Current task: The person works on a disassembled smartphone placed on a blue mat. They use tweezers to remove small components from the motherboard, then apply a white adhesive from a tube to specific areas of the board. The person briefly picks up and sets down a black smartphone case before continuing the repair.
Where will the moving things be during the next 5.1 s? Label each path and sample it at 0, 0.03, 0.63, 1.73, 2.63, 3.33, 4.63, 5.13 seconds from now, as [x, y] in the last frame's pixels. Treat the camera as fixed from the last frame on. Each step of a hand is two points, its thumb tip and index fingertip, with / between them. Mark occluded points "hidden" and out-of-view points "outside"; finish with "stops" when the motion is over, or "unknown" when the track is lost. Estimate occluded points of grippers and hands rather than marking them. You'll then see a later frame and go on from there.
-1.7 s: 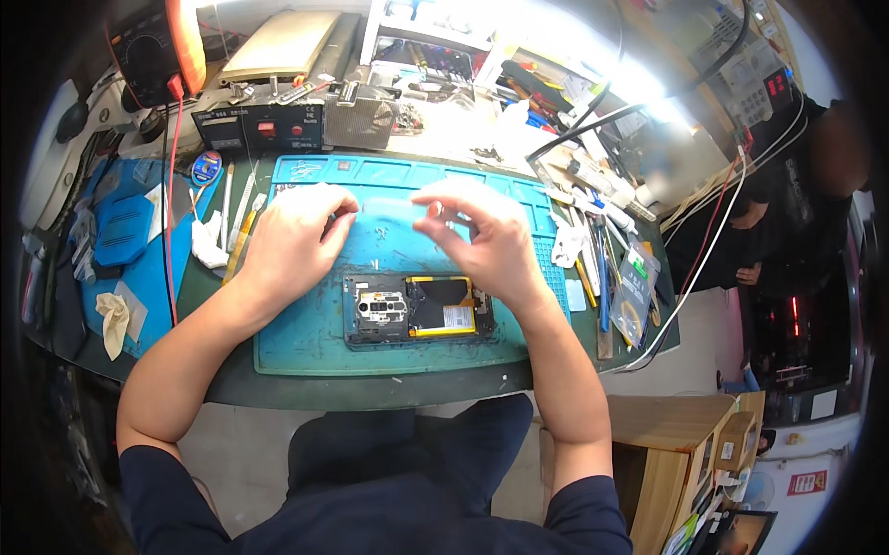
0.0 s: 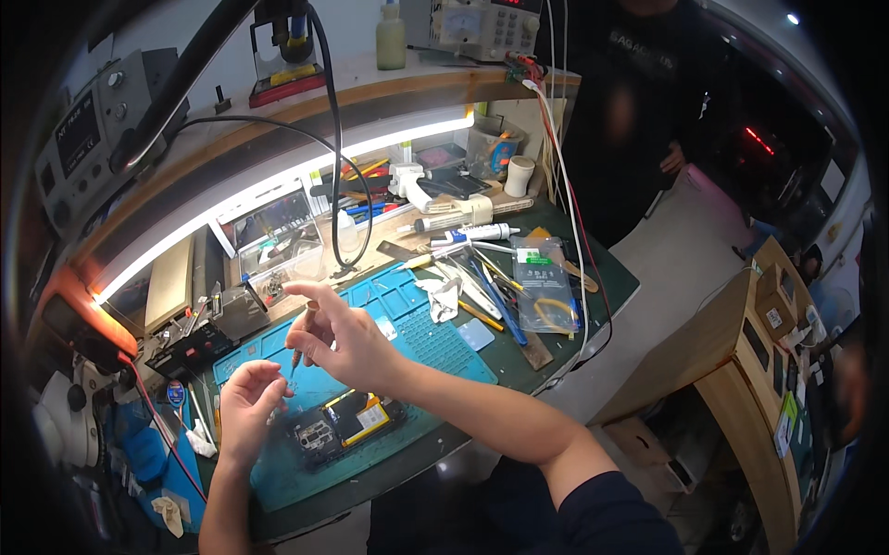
precision screwdriver: [303, 337] [301, 342] [297, 346] [295, 353] [281, 356] [459, 419] [370, 423] [373, 433]
left hand: [281, 383]/[279, 371] [281, 384]/[278, 371] [278, 382]/[273, 369] [286, 386]/[279, 370] [271, 378]/[263, 362] [401, 425]/[407, 414] [330, 430]/[327, 422] [327, 437]/[325, 427]
right hand: [293, 333]/[290, 302] [291, 338]/[288, 302] [291, 349]/[285, 310] [290, 359]/[278, 312] [275, 349]/[267, 308] [448, 422]/[467, 385] [360, 432]/[367, 393] [357, 436]/[363, 396]

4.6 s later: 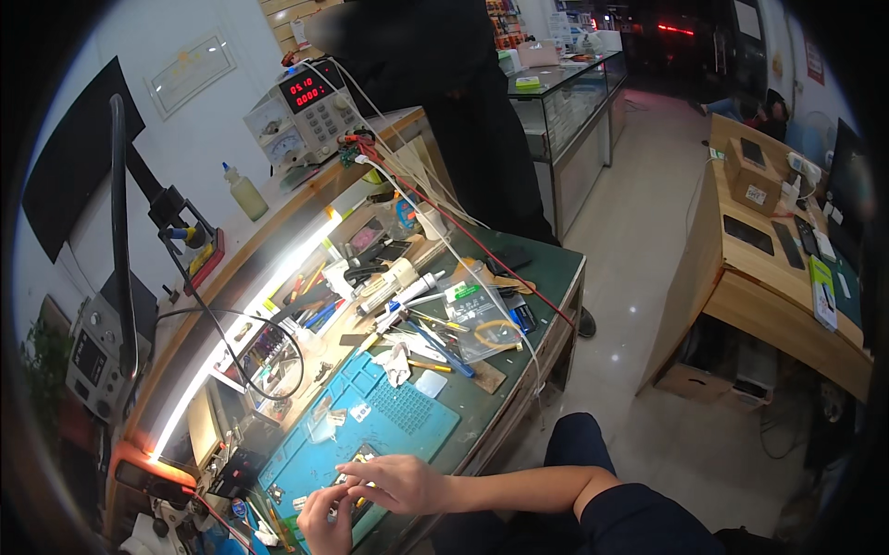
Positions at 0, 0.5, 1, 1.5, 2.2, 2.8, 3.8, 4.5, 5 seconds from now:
precision screwdriver: [356, 483] [360, 489] [325, 491] [306, 475] [318, 483] [329, 487] [322, 479] stops
left hand: [350, 497]/[344, 492] [350, 503]/[343, 496] [333, 506]/[328, 491] [325, 510]/[319, 480] [338, 519]/[337, 485] [337, 514]/[334, 484] [330, 472]/[324, 473] [318, 491]/[312, 480] [328, 495]/[318, 483]
right hand: [355, 492]/[339, 462] [353, 495]/[337, 465] [330, 492]/[305, 468] [312, 477]/[277, 457] [321, 488]/[293, 469] [339, 491]/[313, 478] [331, 483]/[290, 468] stops

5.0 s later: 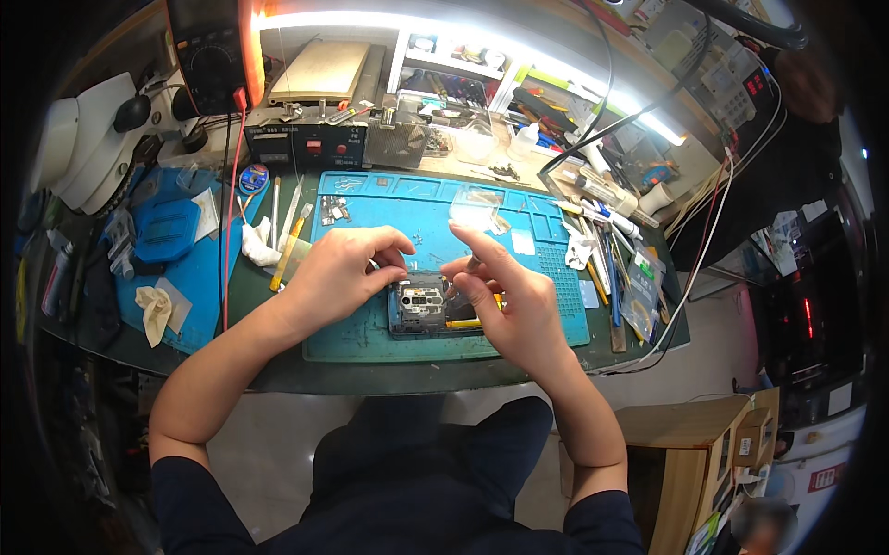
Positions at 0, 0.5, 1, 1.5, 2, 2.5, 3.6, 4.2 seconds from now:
precision screwdriver: [465, 268] [497, 252] [471, 245] [471, 244] [475, 238] [486, 232] stops
left hand: [401, 275]/[407, 253] [409, 280]/[417, 254] [414, 274]/[419, 244] [411, 266]/[415, 237] [412, 257]/[413, 231] [420, 248]/[416, 226] [419, 242]/[415, 223] [402, 273]/[377, 202]
right hand: [455, 280]/[454, 223] [477, 262]/[493, 201] [471, 249]/[496, 194] [473, 246]/[495, 191] [484, 239]/[506, 197] [507, 233]/[522, 203] [506, 230]/[520, 193] [500, 224]/[524, 176]

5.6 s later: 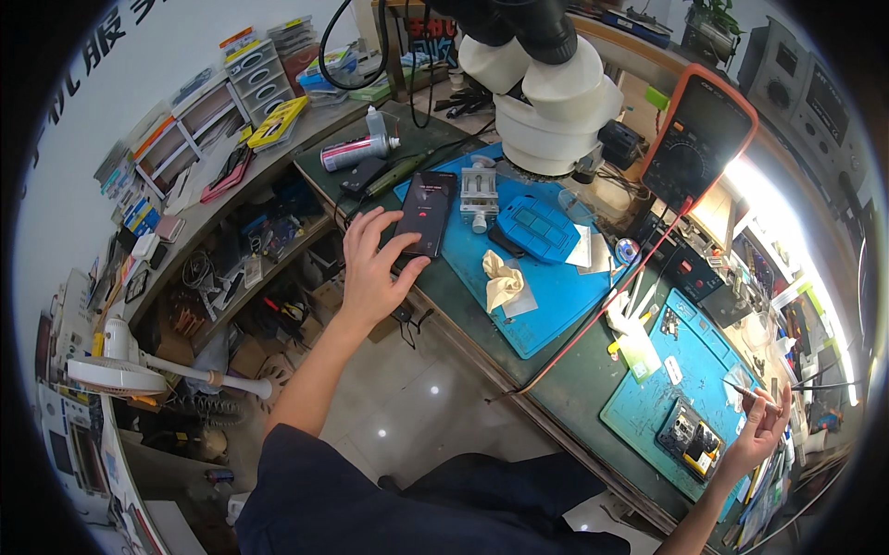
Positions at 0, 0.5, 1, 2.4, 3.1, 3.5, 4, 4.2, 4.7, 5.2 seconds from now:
precision screwdriver: [753, 395] [753, 395] [750, 399] [709, 397] [708, 388] [708, 389] [710, 387] [740, 382] [736, 374] [722, 385]
left hand: [423, 262]/[414, 238] [445, 260]/[429, 217] [442, 251]/[427, 213] [668, 408]/[679, 398] [668, 397]/[683, 389] [671, 385]/[683, 378] [669, 382]/[683, 376] [668, 382]/[684, 375] [669, 382]/[685, 372] [679, 386]/[677, 378]
right hand: [764, 403]/[785, 384] [764, 403]/[785, 384] [762, 408]/[784, 389] [708, 400]/[730, 367] [703, 393]/[726, 351] [699, 390]/[725, 352] [711, 385]/[732, 348] [741, 379]/[763, 353] [742, 372]/[762, 351] [724, 386]/[753, 362]

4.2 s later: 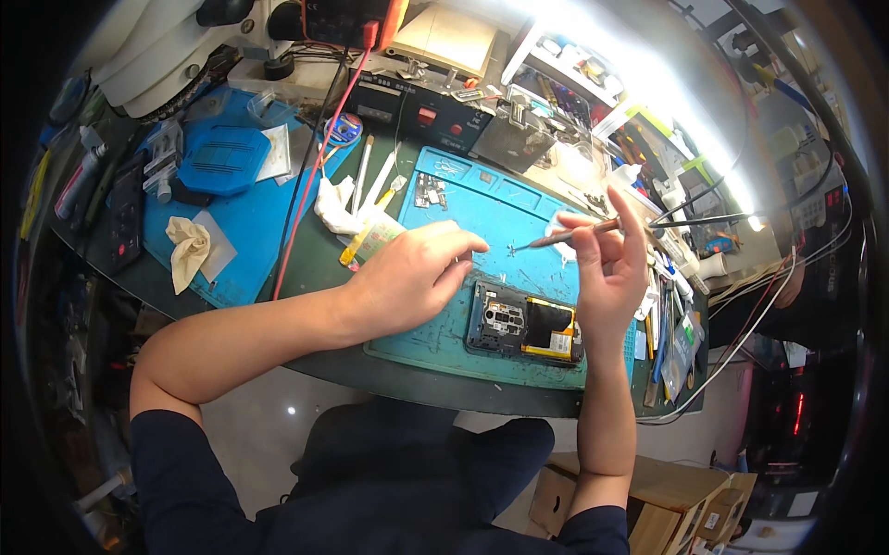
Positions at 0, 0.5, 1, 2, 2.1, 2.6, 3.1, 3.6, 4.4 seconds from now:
precision screwdriver: [569, 234] [562, 224] [539, 249] [531, 324] [529, 325] [520, 323] [522, 319] [519, 322] [532, 316]
left hand: [461, 265]/[481, 248] [462, 265]/[480, 245] [478, 265]/[474, 255] [455, 331]/[491, 334] [452, 333]/[487, 336] [461, 312]/[489, 307] [466, 299]/[486, 293] [465, 295]/[484, 293] [464, 290]/[488, 283]
right hand: [569, 232]/[593, 190] [571, 219]/[593, 187] [544, 248]/[576, 205] [523, 320]/[532, 275] [518, 324]/[525, 283] [504, 333]/[507, 286] [516, 321]/[513, 275] [514, 330]/[508, 286] [528, 313]/[540, 259]

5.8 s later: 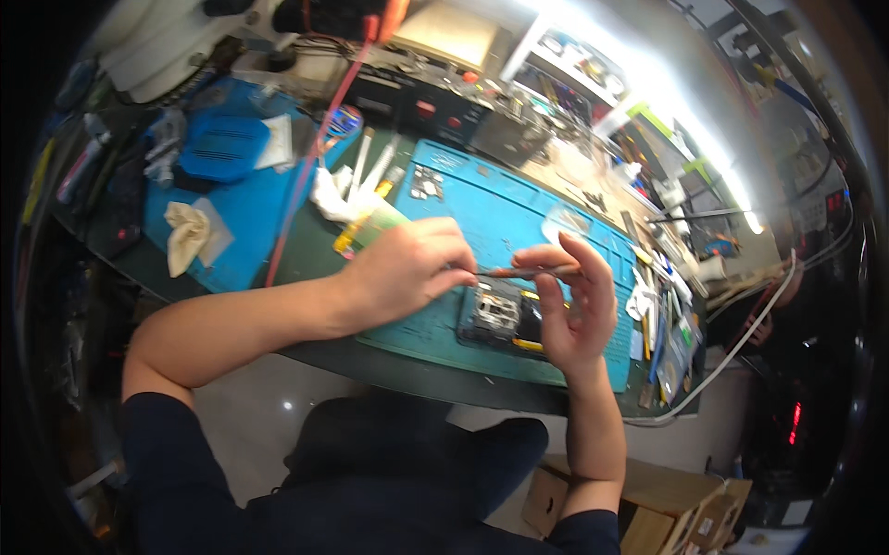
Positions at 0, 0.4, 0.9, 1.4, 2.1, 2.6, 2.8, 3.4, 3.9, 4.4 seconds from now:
precision screwdriver: [528, 272] [565, 317] [562, 334] [555, 330] [557, 331] [554, 331] [555, 333] [555, 237] [561, 242] [534, 246]
left hand: [464, 283]/[463, 272] [473, 331]/[511, 323] [476, 383]/[533, 335] [475, 334]/[520, 298] [450, 281]/[496, 247] [450, 282]/[495, 246] [453, 284]/[496, 246] [458, 275]/[493, 232] [466, 271]/[490, 238] [469, 260]/[474, 249]
right hand: [536, 274]/[555, 234] [560, 313]/[590, 268] [559, 329]/[576, 291] [553, 333]/[567, 295] [543, 333]/[569, 280] [546, 335]/[564, 281] [543, 336]/[561, 283] [567, 232]/[589, 198] [571, 238]/[596, 204] [542, 243]/[570, 201]

